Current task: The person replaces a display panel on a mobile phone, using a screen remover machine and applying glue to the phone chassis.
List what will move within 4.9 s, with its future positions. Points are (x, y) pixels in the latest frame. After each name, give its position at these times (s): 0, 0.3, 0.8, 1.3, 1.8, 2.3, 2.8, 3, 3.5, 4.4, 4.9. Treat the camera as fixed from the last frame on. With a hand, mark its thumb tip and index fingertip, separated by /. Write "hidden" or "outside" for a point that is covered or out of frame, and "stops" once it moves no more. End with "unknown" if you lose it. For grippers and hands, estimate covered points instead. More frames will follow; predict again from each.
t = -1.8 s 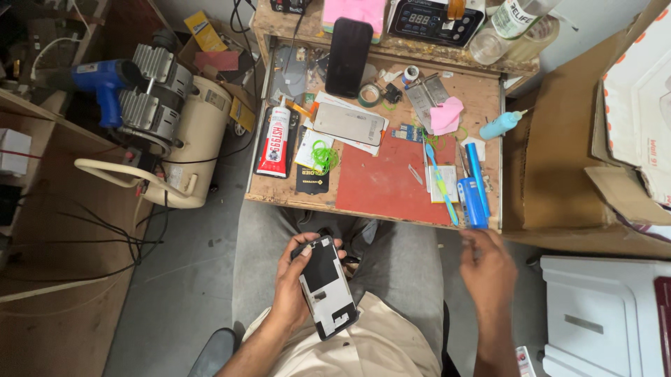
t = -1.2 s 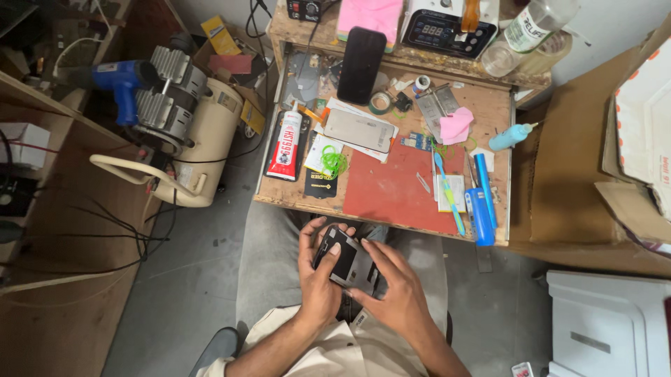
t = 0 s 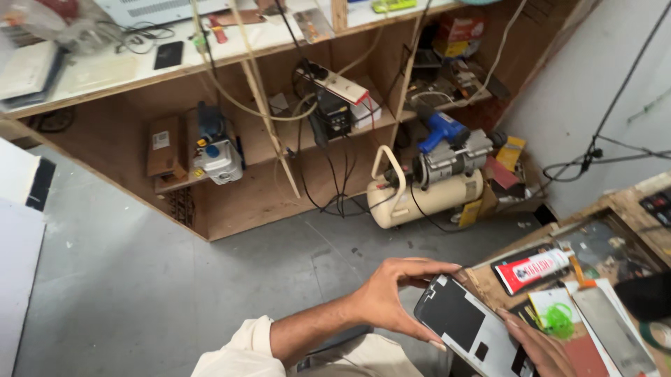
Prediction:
black and silver phone chassis: (477, 332) (460, 312) (443, 295) (433, 280) (439, 282) (445, 284) (439, 288) (436, 295) (460, 355) (497, 322) hidden
left hand: (435, 345)/(453, 272) (411, 339)/(423, 253) (392, 327)/(399, 239) (371, 325)/(379, 230) (365, 321)/(370, 219) (367, 318)/(371, 225) (359, 328)/(365, 234) (361, 331)/(370, 236) (406, 359)/(428, 268) (163, 80)/(159, 73) (66, 56)/(66, 50)
right hand: (514, 358)/(511, 322) (500, 344)/(499, 296) (499, 317)/(490, 272) (492, 286)/(478, 257) (512, 300)/(485, 257) (509, 305)/(489, 262) (500, 311)/(483, 271) (494, 321)/(477, 277) outside/(513, 336) (526, 343)/(518, 294) unknown

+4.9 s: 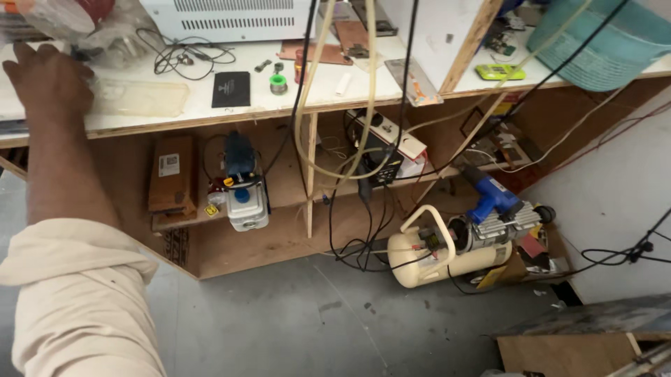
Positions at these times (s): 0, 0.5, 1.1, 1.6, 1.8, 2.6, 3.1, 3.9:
left hand: (77, 81)/(78, 74) (83, 50)/(75, 39) outside outside outside outside outside outside

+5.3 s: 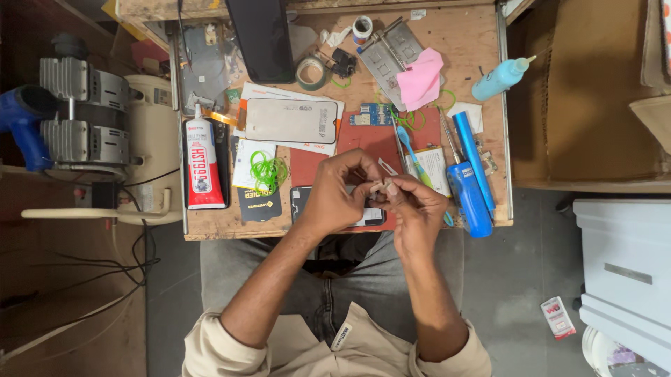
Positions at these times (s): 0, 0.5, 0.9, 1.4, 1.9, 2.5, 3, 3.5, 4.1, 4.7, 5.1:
small whitish piece of tape: (379, 188) (412, 177) (404, 181) (384, 190) (361, 207) (337, 245) (398, 193) (389, 195) (381, 197) (342, 195) (342, 189)
left hand: (371, 184)/(373, 180) (354, 158)/(351, 155) (351, 151)/(364, 137) (370, 176)/(368, 160) (356, 204)/(355, 198) (333, 240)/(327, 242) (329, 219)/(326, 218) (349, 147)/(352, 141) (300, 205)/(290, 193) (316, 217)/(297, 199) (325, 216)/(301, 188)
right hand: (390, 185)/(387, 180) (417, 177)/(415, 173) (407, 182)/(406, 176) (390, 189)/(390, 179) (371, 204)/(371, 194) (342, 244)/(346, 236) (405, 192)/(407, 183) (393, 195)/(392, 184) (388, 199)/(385, 185) (344, 191)/(343, 185) (347, 188)/(347, 184)

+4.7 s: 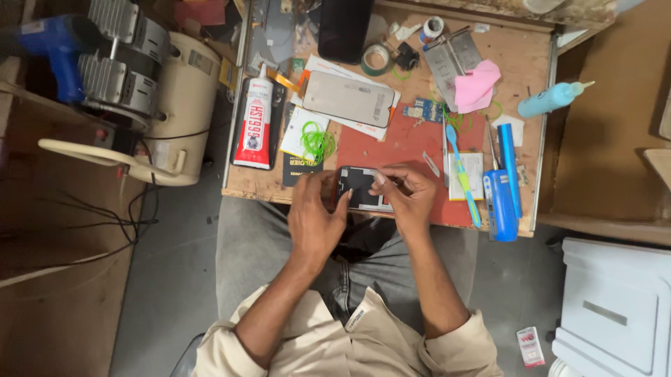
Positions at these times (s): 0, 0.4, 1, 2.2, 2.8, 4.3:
black and silver phone chassis: (372, 190) (373, 182) (380, 168) (377, 169) (376, 168) (388, 174)
small whitish piece of tape: (375, 179) (380, 172) (372, 147) (366, 148) (368, 148) (411, 115)
left hand: (350, 196)/(334, 176) (360, 195)/(341, 165) (364, 158)/(362, 150) (364, 156)/(362, 148) (365, 156)/(363, 148) (368, 164)/(360, 160)
right hand: (379, 175)/(378, 169) (385, 172)/(386, 168) (379, 149)/(380, 142) (370, 150)/(369, 142) (373, 149)/(373, 143) (417, 124)/(416, 118)

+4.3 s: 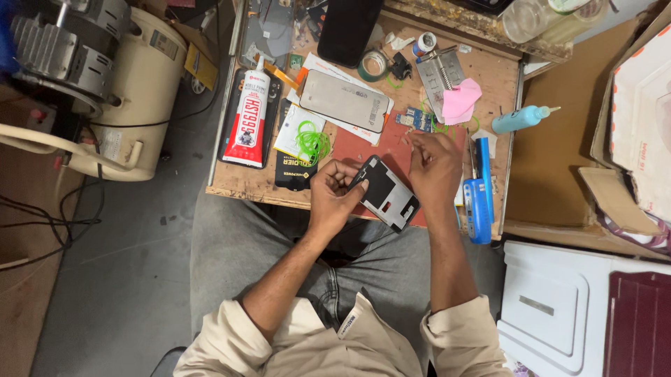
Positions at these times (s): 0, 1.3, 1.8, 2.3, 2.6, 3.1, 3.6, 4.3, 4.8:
black and silver phone chassis: (384, 193) (348, 197) (354, 204) (356, 212) (331, 250) (326, 240) (345, 218) stops
red and white glue tube: (250, 117) (250, 117) (250, 117) (250, 117) (250, 117) (241, 128) (359, 162) (371, 176) (372, 176)
small white glue cap: (260, 62) (260, 62) (260, 62) (260, 62) (260, 62) (336, 133) (407, 200) (417, 206) (415, 202)
left hand: (365, 182)/(358, 178) (331, 195)/(347, 147) (337, 204)/(352, 156) (340, 214)/(360, 166) (294, 238)/(366, 221) (290, 234)/(360, 215) (317, 206)/(360, 167) (322, 211)/(359, 172) (320, 211)/(359, 173)
right hand: (413, 146)/(413, 140) (400, 212)/(418, 178) (447, 195)/(455, 185) (444, 188)/(454, 181) (355, 154)/(349, 126) (271, 129)/(260, 100) (386, 188)/(389, 158) (411, 214)/(423, 195) (406, 203)/(413, 190)

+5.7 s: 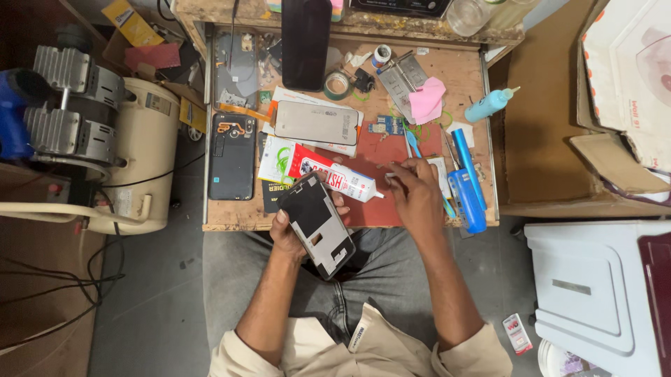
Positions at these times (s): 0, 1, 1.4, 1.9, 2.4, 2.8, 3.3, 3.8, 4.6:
black and silver phone chassis: (318, 225) (333, 204) (323, 200) (327, 201) stops
red and white glue tube: (333, 175) (393, 197) (347, 211) (348, 212) (348, 210) (345, 211) (342, 211) stops
left hand: (281, 215)/(325, 177) (283, 179)/(333, 159) (274, 173)/(334, 151) (276, 172)/(337, 153) (277, 172)/(337, 154) (279, 172)/(337, 155) (279, 173)/(333, 157) stops
right hand: (389, 179)/(390, 163) (375, 198)/(386, 165) (343, 213)/(351, 181) (344, 212)/(352, 181) (344, 209)/(352, 180) (342, 212)/(351, 182) (340, 213)/(347, 187) (338, 215)/(346, 187) (335, 217)/(342, 189)

